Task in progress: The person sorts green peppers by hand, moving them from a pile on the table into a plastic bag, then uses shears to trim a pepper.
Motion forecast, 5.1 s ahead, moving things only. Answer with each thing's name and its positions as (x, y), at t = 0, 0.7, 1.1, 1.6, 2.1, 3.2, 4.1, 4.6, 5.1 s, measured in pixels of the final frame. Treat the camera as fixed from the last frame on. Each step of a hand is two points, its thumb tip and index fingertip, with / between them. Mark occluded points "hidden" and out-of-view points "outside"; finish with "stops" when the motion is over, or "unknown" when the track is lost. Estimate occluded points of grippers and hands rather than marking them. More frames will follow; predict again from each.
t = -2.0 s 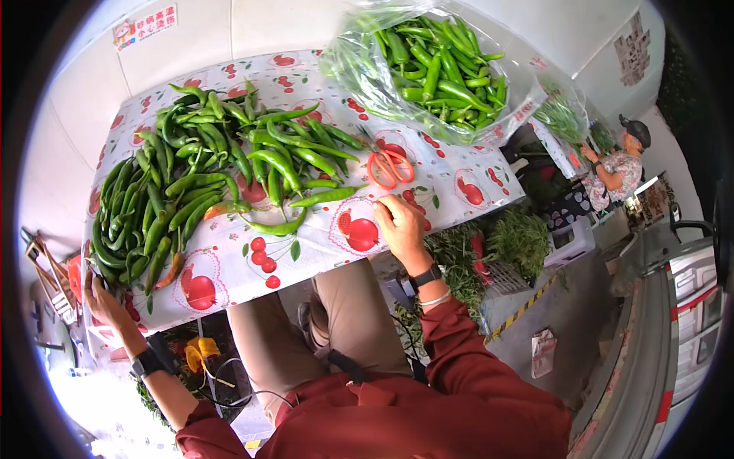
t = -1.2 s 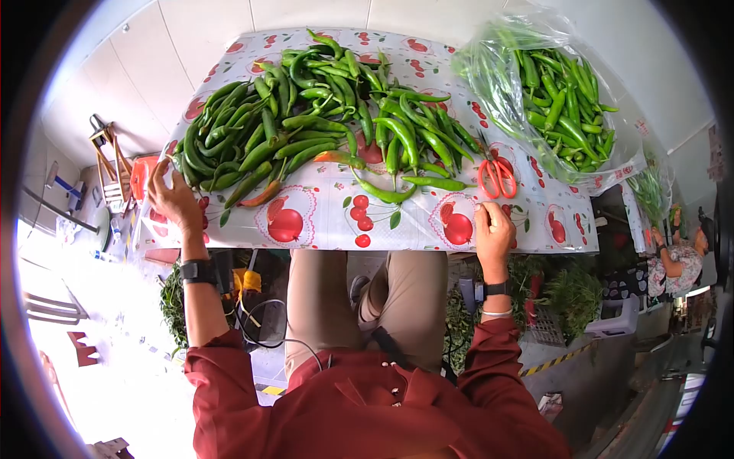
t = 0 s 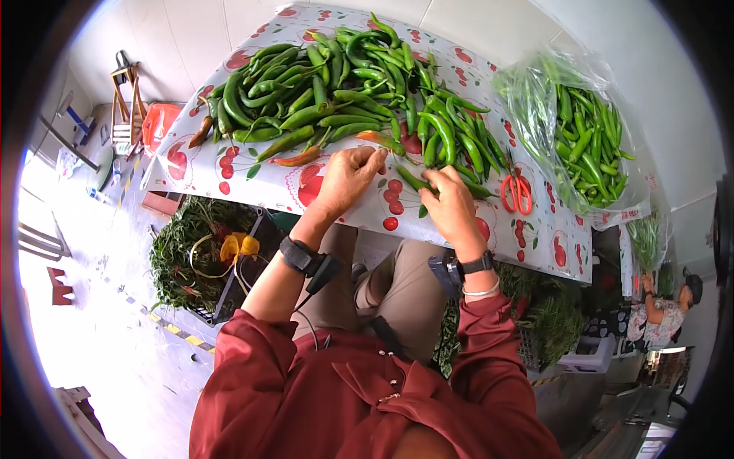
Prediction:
bunch of green peppers: (413, 180) (399, 189) (396, 182) (401, 182) (394, 170) (395, 170) (394, 164) (392, 159) (392, 156)
left hand: (384, 155)/(375, 172) (401, 150)/(419, 156) (380, 138)/(403, 143) (390, 140)/(406, 140) (390, 142)/(399, 143) (387, 138)/(407, 137) (393, 143)/(405, 141) stops
right hand: (424, 191)/(426, 177) (416, 197)/(418, 186) (473, 198)/(475, 184) (422, 170)/(429, 157) (452, 152)/(476, 137) (433, 148)/(443, 125) (450, 161)/(432, 143) (455, 138)/(458, 127) (415, 133)/(430, 114)

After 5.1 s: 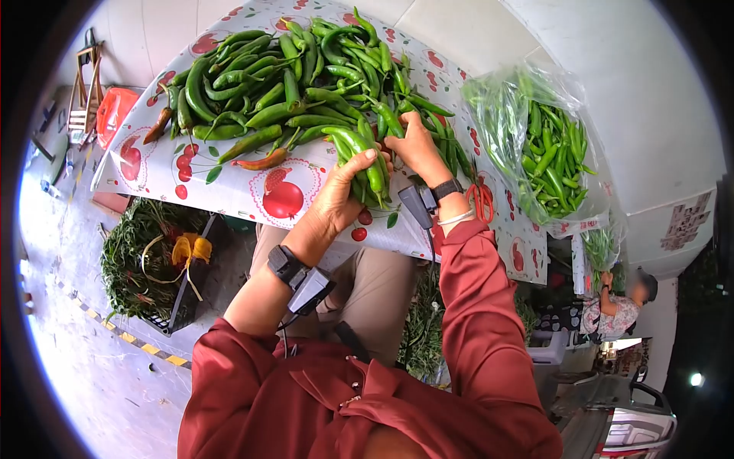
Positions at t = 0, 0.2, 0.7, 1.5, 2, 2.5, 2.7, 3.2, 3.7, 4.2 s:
bunch of green peppers: (365, 164) (365, 164) (371, 163) (387, 153) (477, 147) (614, 174) (605, 156) (574, 107) (583, 118) (561, 116)
left hand: (371, 153)/(380, 149) (370, 152)/(381, 151) (372, 150)/(382, 148) (362, 152)/(381, 151) (376, 157)/(396, 155) (390, 168)/(402, 164) (393, 170)/(405, 167) (397, 174)/(406, 176) stops
right hand: (386, 138)/(402, 119) (402, 149)/(407, 133) (410, 174)/(397, 157) (371, 190)/(384, 147) (470, 176)/(467, 151) (596, 173)/(601, 169) (588, 154)/(596, 152) (560, 101)/(562, 100) (581, 117)/(582, 116) (558, 120)/(565, 118)

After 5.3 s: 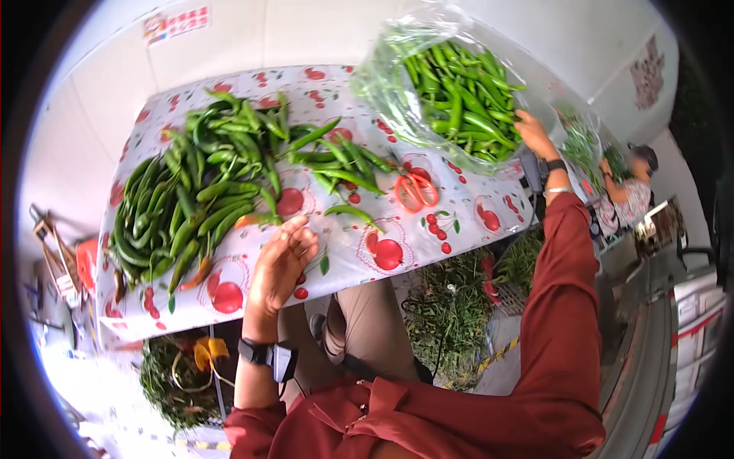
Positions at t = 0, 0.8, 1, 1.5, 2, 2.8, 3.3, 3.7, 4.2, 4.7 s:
bunch of green peppers: hidden hidden hidden (243, 193) (243, 193) (234, 226) (255, 259) (258, 257) (261, 253) (246, 252)
left hand: (284, 234)/(303, 218) (281, 234)/(301, 217) (280, 235)/(301, 217) (281, 235)/(301, 217) (282, 234)/(302, 218) (267, 231)/(280, 206) (265, 225)/(283, 215) (268, 226)/(285, 214) (265, 230)/(282, 207) (267, 236)/(269, 213)
right hand: (514, 123)/(514, 111) (393, 170)/(389, 159) (359, 172)/(363, 140) (322, 194)/(314, 152) (341, 155)/(333, 146) (277, 226)/(269, 208) (366, 158)/(368, 150) (353, 161)/(359, 152) (311, 209)/(322, 200) (293, 160)/(294, 149)

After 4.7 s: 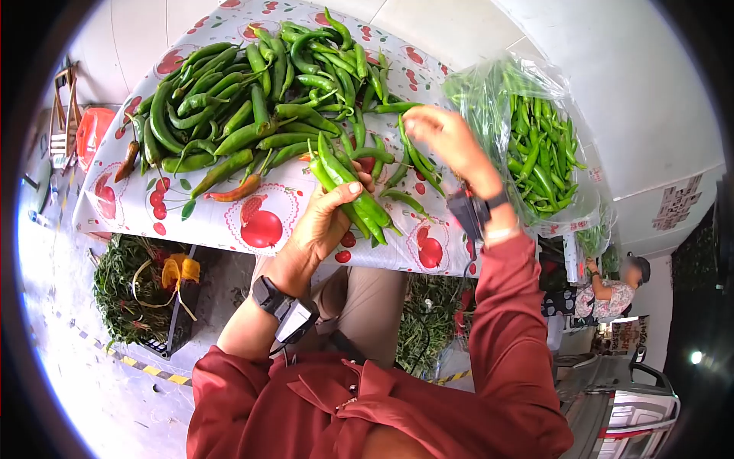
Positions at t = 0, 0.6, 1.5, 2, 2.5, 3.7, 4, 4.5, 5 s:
bunch of green peppers: (353, 195) (350, 188) (370, 178) (527, 167) (558, 168) hidden hidden hidden hidden
left hand: (357, 187)/(359, 164) (360, 189)/(361, 165) (326, 165)/(363, 161) (332, 171)/(359, 165) (345, 180)/(368, 171) (351, 182)/(374, 175) (343, 179)/(366, 172) (330, 172)/(350, 165) (334, 176)/(354, 167)
right hand: (407, 128)/(405, 118) (411, 128)/(414, 114) (350, 214)/(364, 153) (490, 182)/(513, 142) (547, 174)/(565, 157) (513, 168)/(511, 150) (451, 159)/(438, 127) (335, 87)/(357, 49) (353, 94)/(365, 69)

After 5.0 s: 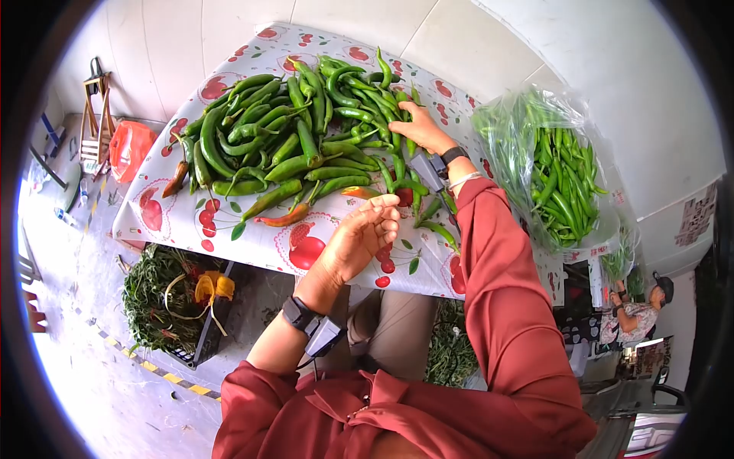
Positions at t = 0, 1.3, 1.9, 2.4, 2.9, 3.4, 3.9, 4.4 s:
handful of green peppers: hidden hidden (397, 101) (390, 96) (371, 93) (401, 96) (461, 105) (466, 119)
right hand: (390, 130)/(400, 105) (375, 121)/(383, 93) (427, 164)/(418, 136) (393, 108)/(404, 83) (380, 109)/(382, 87) (414, 116)/(410, 90) (470, 136)/(469, 113) (462, 133)/(457, 120)

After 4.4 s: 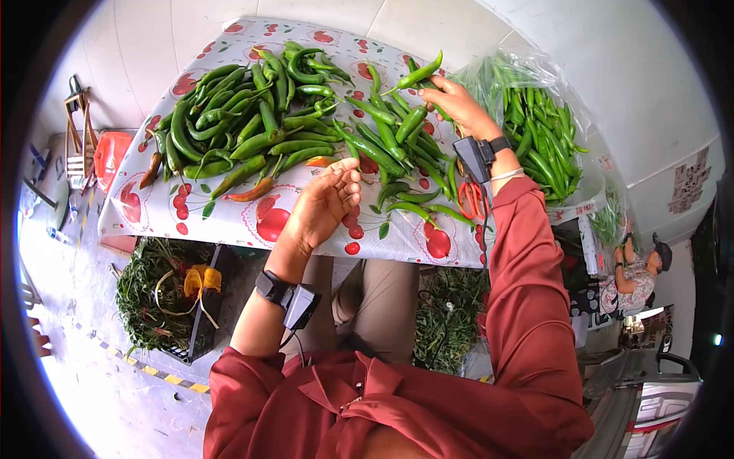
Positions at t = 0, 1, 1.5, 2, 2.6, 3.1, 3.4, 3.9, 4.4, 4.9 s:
bunch of green peppers: (373, 153) (321, 174) (319, 169) (320, 170) (321, 172) (329, 177) (328, 178) (329, 177) (333, 172) (320, 158)
left hand: (336, 167)/(355, 162) (337, 174)/(349, 165) (338, 170)/(348, 165) (338, 170)/(347, 162) (327, 165)/(338, 150) (336, 168)/(338, 153) (335, 168)/(340, 154) (331, 163)/(343, 150) (329, 167)/(342, 158) (305, 159)/(328, 149)
right hand: (420, 94)/(416, 83) (330, 149)/(328, 146) (379, 164)/(382, 125) (406, 118)/(411, 83) (331, 192)/(330, 157) (377, 143)/(393, 133) (387, 127)/(394, 128) (401, 137)/(395, 127) (359, 177)/(358, 171) (325, 210)/(346, 137)

